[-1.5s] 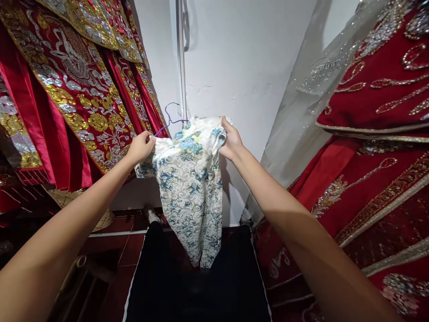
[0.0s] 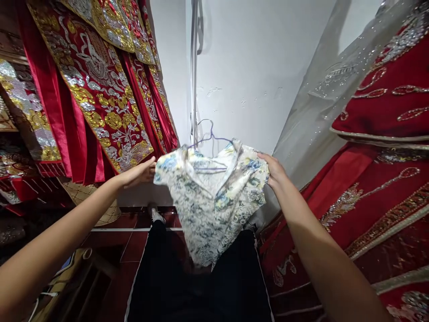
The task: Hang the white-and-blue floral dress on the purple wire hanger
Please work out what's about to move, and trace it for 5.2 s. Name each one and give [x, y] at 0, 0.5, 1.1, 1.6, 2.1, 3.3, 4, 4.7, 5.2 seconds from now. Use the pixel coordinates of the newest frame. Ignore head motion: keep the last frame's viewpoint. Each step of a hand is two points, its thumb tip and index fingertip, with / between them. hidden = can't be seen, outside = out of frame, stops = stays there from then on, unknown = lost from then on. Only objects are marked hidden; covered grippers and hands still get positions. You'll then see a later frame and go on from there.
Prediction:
white-and-blue floral dress: [209, 201] [197, 192] [182, 193] [195, 189] [193, 184] [191, 187] [205, 232] [188, 215] [191, 189]
purple wire hanger: [211, 148] [193, 143] [188, 147] stops
left hand: [159, 160]/[166, 166] [169, 169]/[164, 163] [170, 196]/[167, 192] [202, 215]/[202, 210] [201, 213]/[200, 216] [139, 173]/[140, 172] [204, 203]/[207, 202] [172, 200]/[165, 205] [165, 160]/[162, 163]
right hand: [254, 155]/[254, 157] [238, 152]/[234, 155] [190, 193]/[193, 200] [199, 201]/[203, 214] [201, 157]/[202, 163] [192, 188]/[192, 196] [215, 197]/[196, 202] [201, 162]/[200, 164] [217, 165]/[216, 164]

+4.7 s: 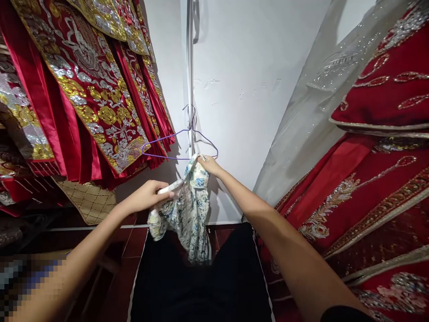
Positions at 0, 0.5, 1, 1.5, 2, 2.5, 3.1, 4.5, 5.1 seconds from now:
white-and-blue floral dress: [188, 210] [190, 185] [195, 187] [199, 193] [202, 183] [158, 212] [196, 181] [189, 182] [198, 182]
purple wire hanger: [184, 142] [184, 142] [194, 132] [192, 131] [208, 117] [167, 166] [187, 115] [188, 129] [188, 129]
left hand: [172, 196]/[165, 202] [164, 157]/[160, 159] [164, 140]/[168, 139] [161, 143]/[159, 141] [173, 127]/[177, 129] [168, 160]/[162, 164] [184, 174]/[186, 166] [198, 202]/[196, 208] [189, 136]/[187, 141]
right hand: [200, 158]/[199, 160] [216, 160]/[215, 159] [234, 149]/[236, 145] unknown

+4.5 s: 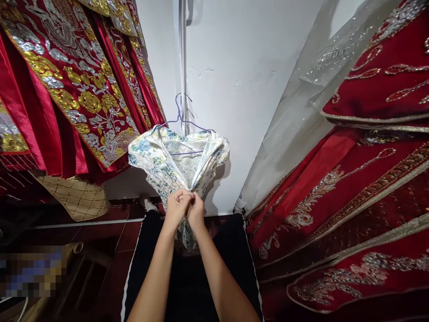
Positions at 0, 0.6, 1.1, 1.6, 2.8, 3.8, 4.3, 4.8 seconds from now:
white-and-blue floral dress: [182, 174] [191, 175] [186, 177] [187, 171] [177, 181] [196, 224] [185, 199] [182, 188]
left hand: [191, 194]/[189, 200] [182, 126]/[179, 131] [183, 144]/[182, 146] [189, 165]/[186, 170] [146, 144]/[146, 148] [185, 190]/[191, 193] [176, 185]/[172, 185] [143, 160]/[146, 161]
right hand: [183, 199]/[185, 202] [184, 197]/[189, 203] [188, 138]/[184, 137] [211, 111]/[208, 119] [216, 169]/[220, 174] [186, 194]/[189, 198] [198, 149]/[193, 147] [202, 150]/[211, 156]

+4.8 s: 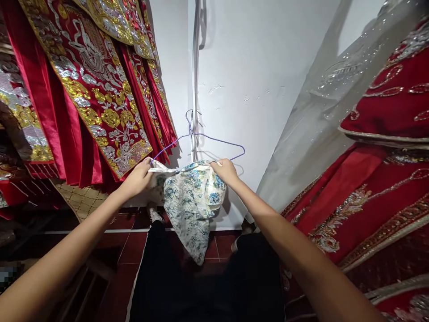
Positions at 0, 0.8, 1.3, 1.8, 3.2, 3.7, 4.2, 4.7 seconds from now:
white-and-blue floral dress: [191, 201] [198, 197] [200, 191] [195, 193] [193, 193] [189, 199] [182, 195] [194, 197]
purple wire hanger: [196, 148] [197, 142] [192, 138] [189, 138] [210, 137] [190, 148] [187, 140] [195, 145]
left hand: [154, 172]/[156, 173] [161, 154]/[165, 151] [155, 148]/[154, 146] [159, 147]/[156, 145] unknown
right hand: [212, 163]/[221, 169] [237, 158]/[234, 155] [235, 152]/[236, 154] [232, 155]/[226, 163] [228, 162]/[235, 141] [219, 168]/[224, 146] [216, 163]/[218, 138] [202, 201]/[204, 212]

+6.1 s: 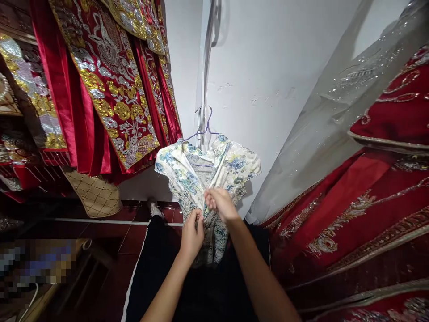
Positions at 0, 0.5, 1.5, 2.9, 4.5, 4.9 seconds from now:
white-and-blue floral dress: [206, 186] [203, 191] [206, 192] [190, 219] [203, 195] [211, 186]
purple wire hanger: [206, 141] [206, 141] [206, 141] [206, 141] [204, 134] [205, 121]
left hand: [204, 217]/[207, 219] [199, 172]/[201, 163] [164, 191]/[166, 189] [172, 206]/[167, 213] [166, 144]/[165, 147] [182, 129]/[180, 133]
right hand: [207, 188]/[206, 194] [212, 152]/[211, 159] [202, 211]/[201, 222] unknown

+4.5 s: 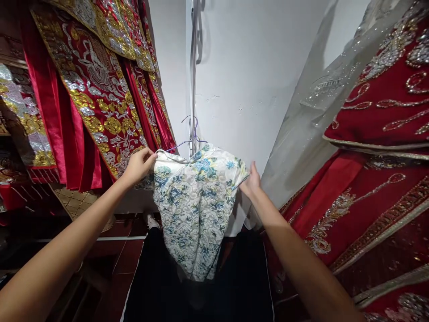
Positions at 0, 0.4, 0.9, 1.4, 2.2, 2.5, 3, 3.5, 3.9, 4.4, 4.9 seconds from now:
white-and-blue floral dress: [196, 204] [203, 194] [205, 190] [204, 191] [146, 251] [160, 215] [186, 200] [185, 201] [186, 202] [199, 198] [197, 199]
purple wire hanger: [192, 144] [191, 132] [200, 132] [214, 125] [162, 184] [165, 158] [191, 152] stops
left hand: [157, 155]/[156, 158] [171, 140]/[171, 143] [176, 146]/[177, 140] [169, 138]/[171, 132] [183, 149]/[197, 168] [161, 155]/[166, 155] [176, 209]/[171, 203] [177, 214]/[178, 211] [178, 216]/[173, 211] [194, 222]/[196, 226] [199, 227]/[198, 232]
right hand: [244, 157]/[230, 164] [243, 136]/[240, 144] [253, 137]/[252, 149] [264, 139]/[259, 150] [194, 201]/[197, 170] [197, 167]/[193, 146] [215, 167]/[215, 145] [200, 203]/[198, 202] [197, 211]/[196, 224] [189, 217]/[188, 229] [199, 146]/[197, 152]

